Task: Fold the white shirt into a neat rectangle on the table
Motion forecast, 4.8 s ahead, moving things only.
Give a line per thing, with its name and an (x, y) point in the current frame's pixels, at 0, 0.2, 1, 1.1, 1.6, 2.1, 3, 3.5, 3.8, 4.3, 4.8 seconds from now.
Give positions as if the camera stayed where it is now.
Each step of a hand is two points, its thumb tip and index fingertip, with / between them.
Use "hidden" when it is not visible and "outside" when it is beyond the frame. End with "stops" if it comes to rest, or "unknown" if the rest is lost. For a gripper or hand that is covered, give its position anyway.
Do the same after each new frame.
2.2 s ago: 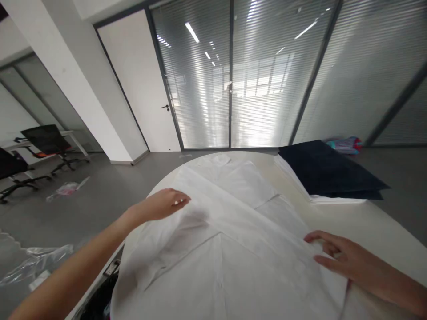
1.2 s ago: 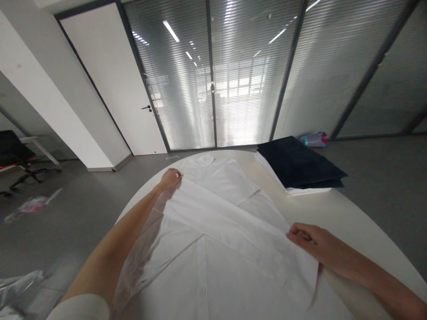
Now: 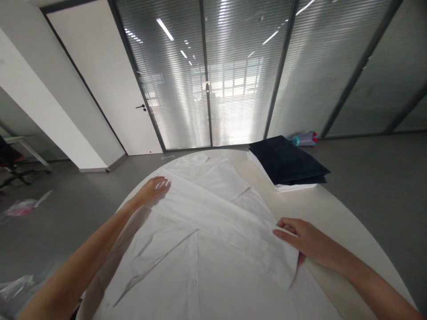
white shirt: (199, 238) (200, 237) (199, 240) (199, 240) (202, 233) (201, 228) (202, 243) (202, 243) (201, 241) stops
left hand: (166, 187)/(167, 182) (149, 205)/(155, 195) (148, 200)/(144, 200) (159, 192)/(156, 191) (194, 193)/(188, 181) (196, 201)/(202, 190) unknown
right hand: (271, 230)/(277, 236) (271, 229)/(270, 228) (272, 225)/(273, 213) (254, 216)/(255, 204) (215, 224)/(217, 201) (224, 223)/(222, 199) (223, 232)/(220, 207) stops

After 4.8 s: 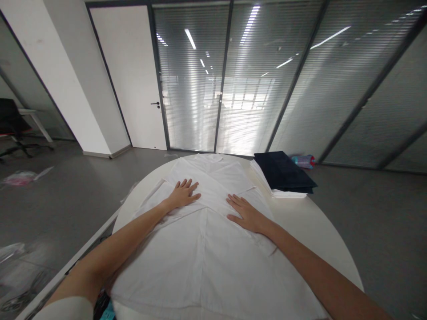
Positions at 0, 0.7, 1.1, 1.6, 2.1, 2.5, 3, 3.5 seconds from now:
white shirt: (206, 223) (206, 224) (205, 227) (202, 228) (201, 230) (204, 231) stops
left hand: (200, 196)/(198, 183) (199, 196)/(197, 184) (198, 197)/(197, 184) (182, 188)/(183, 179) (213, 214)/(216, 213) (229, 225)/(230, 225) (230, 212)/(227, 213) (221, 207)/(224, 193)
right hand: (227, 217)/(225, 200) (226, 217)/(225, 200) (225, 218)/(224, 201) (228, 233)/(224, 213) (238, 224)/(237, 227) (248, 216)/(247, 219) (245, 210)/(243, 212) (226, 216)/(228, 201)

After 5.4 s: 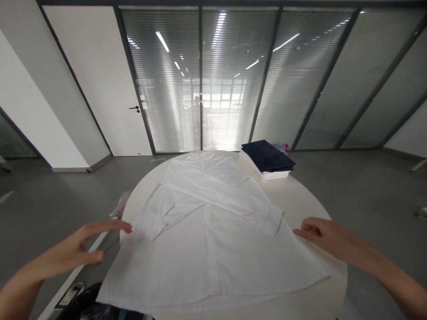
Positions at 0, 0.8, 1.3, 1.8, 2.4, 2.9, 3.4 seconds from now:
left hand: (106, 254)/(127, 228) (212, 193)/(213, 182) (196, 155)/(195, 158) (199, 157)/(198, 154) (196, 163)/(198, 164) (205, 163)/(208, 158) (201, 166)/(201, 161)
right hand: (292, 230)/(307, 238) (238, 220)/(231, 204) (217, 158)/(216, 162) (217, 153)/(216, 154) (215, 159)/(217, 160) (213, 161)/(214, 160) (210, 163)/(217, 160)

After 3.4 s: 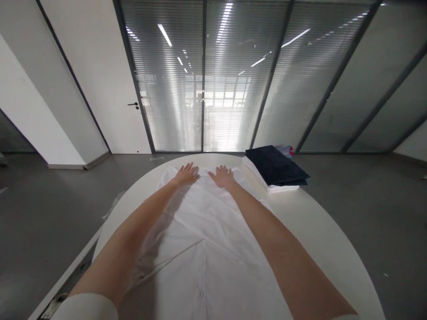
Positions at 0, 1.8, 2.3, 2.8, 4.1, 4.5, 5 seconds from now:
white shirt: (204, 242) (201, 236) (192, 239) (189, 237) (185, 236) (186, 236) (188, 240)
left hand: (199, 175)/(199, 168) (303, 298)/(293, 297) (233, 311)/(222, 310) (225, 317)/(227, 312) outside outside (218, 238)/(221, 222)

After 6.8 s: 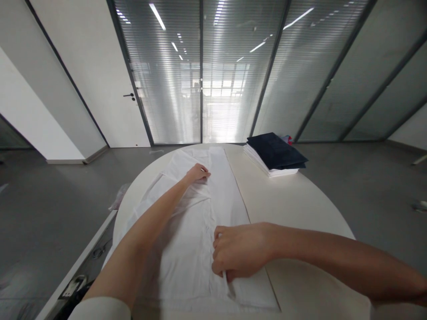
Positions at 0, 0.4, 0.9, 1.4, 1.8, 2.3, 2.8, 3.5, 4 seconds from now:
right hand: (228, 280)/(232, 277) (206, 285)/(210, 277) (206, 292)/(209, 283) (198, 295)/(204, 286) (198, 311)/(199, 298) outside/(203, 300) (191, 277)/(202, 269) (198, 240)/(204, 231) (201, 226)/(205, 225)

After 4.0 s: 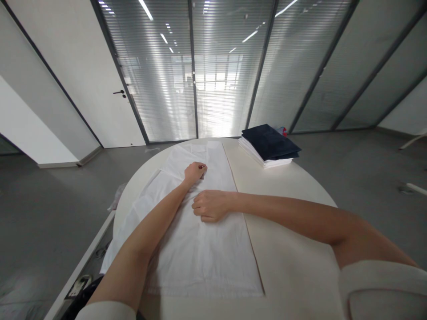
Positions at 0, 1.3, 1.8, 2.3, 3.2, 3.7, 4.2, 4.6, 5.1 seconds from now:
left hand: (205, 168)/(205, 167) (241, 193)/(245, 186) (256, 312)/(269, 255) (254, 261)/(255, 225) stops
right hand: (199, 218)/(203, 217) (196, 241)/(201, 236) (209, 179)/(214, 182) (207, 173)/(211, 176) (211, 165)/(218, 166) (215, 169)/(219, 176) (204, 160)/(201, 160) (196, 202)/(206, 200) (193, 168)/(189, 170)

